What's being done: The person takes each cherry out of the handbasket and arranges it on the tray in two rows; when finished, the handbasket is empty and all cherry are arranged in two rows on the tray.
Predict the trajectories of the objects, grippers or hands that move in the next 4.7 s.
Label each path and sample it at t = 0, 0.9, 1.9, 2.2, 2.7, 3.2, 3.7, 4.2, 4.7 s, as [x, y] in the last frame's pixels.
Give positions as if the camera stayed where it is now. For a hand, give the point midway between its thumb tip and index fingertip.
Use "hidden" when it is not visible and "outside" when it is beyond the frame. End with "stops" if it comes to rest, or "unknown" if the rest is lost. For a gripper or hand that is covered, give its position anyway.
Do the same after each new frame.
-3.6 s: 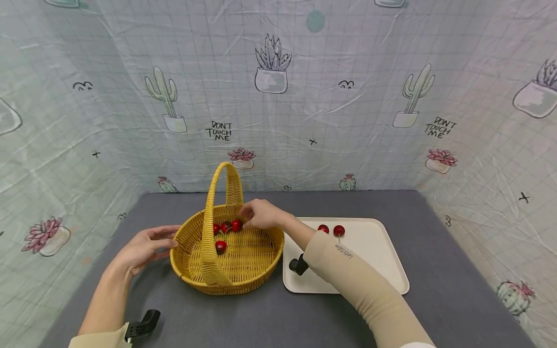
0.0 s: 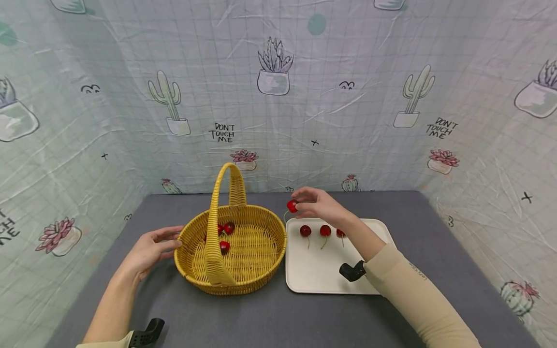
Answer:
red cherry: [292, 206] [326, 214] [353, 215] [359, 220] [362, 227] stops
right hand: [292, 203] [326, 209] [353, 214] [360, 218] [361, 226] [361, 228] [362, 229] [363, 230] [363, 221]

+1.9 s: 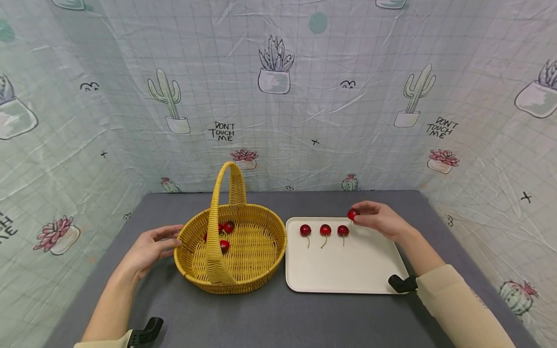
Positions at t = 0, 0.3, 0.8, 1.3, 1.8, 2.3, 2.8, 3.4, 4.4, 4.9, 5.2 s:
red cherry: [353, 215] [360, 219] [362, 226] stops
right hand: [353, 214] [360, 218] [362, 226] [361, 228] [363, 228] [363, 229] [363, 220] [337, 204] [262, 224] [239, 242] [229, 245]

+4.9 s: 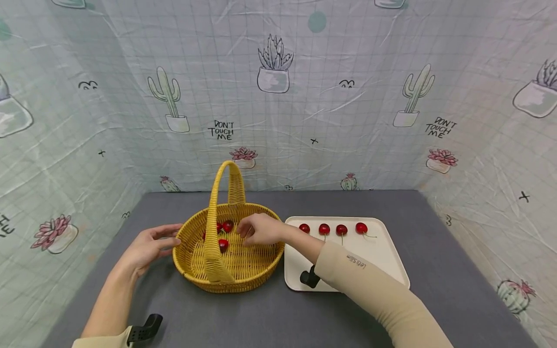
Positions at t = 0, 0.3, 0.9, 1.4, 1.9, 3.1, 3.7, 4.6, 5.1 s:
red cherry: [223, 246] [223, 246] [223, 245] [223, 245] [223, 241] [254, 224] [273, 227] [305, 240] [308, 254]
right hand: [238, 241] [228, 244] [218, 244] [218, 248] [220, 244] [252, 226] [271, 229] [303, 243] [306, 257]

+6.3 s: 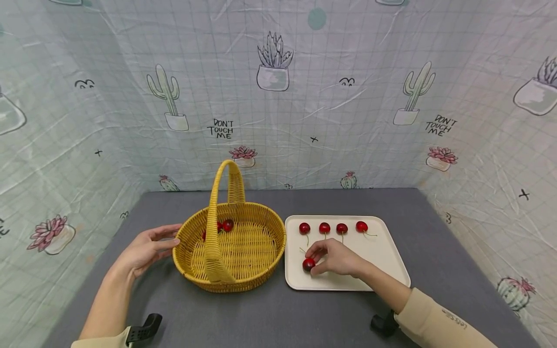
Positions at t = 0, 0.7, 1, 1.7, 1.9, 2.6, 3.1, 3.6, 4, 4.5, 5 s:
red cherry: [227, 225] [227, 225] [227, 225] [227, 225] [227, 225] [227, 225] [227, 225] [228, 226] [229, 230] [233, 227] [240, 225]
right hand: [307, 268] [309, 254] [303, 241] [265, 222] [256, 221] [235, 225] [226, 226] [222, 228] [224, 231] [229, 228] [236, 225]

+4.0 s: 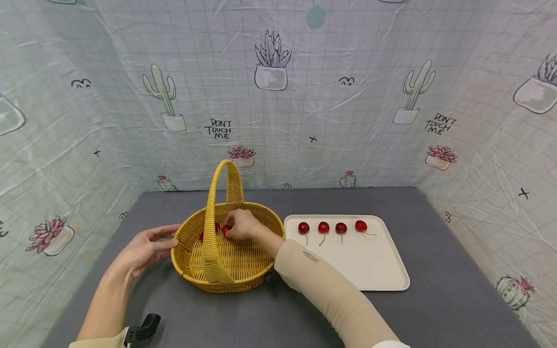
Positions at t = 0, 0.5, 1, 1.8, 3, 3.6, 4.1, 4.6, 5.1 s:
red cherry: [227, 230] [232, 227] [238, 225] [248, 222] [289, 226] [307, 231] [319, 240] [327, 250] [328, 254]
right hand: [223, 232] [228, 229] [235, 225] [245, 223] [288, 229] [306, 234] [319, 243] [326, 251] [327, 255]

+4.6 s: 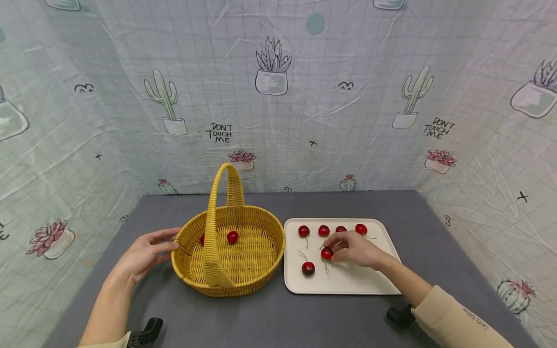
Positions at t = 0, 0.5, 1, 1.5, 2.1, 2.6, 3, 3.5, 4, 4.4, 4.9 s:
right hand: [326, 255] [327, 259] [328, 259] [327, 246] [289, 226] [257, 224] [236, 233] [228, 236] [226, 240] [227, 237] [230, 234]

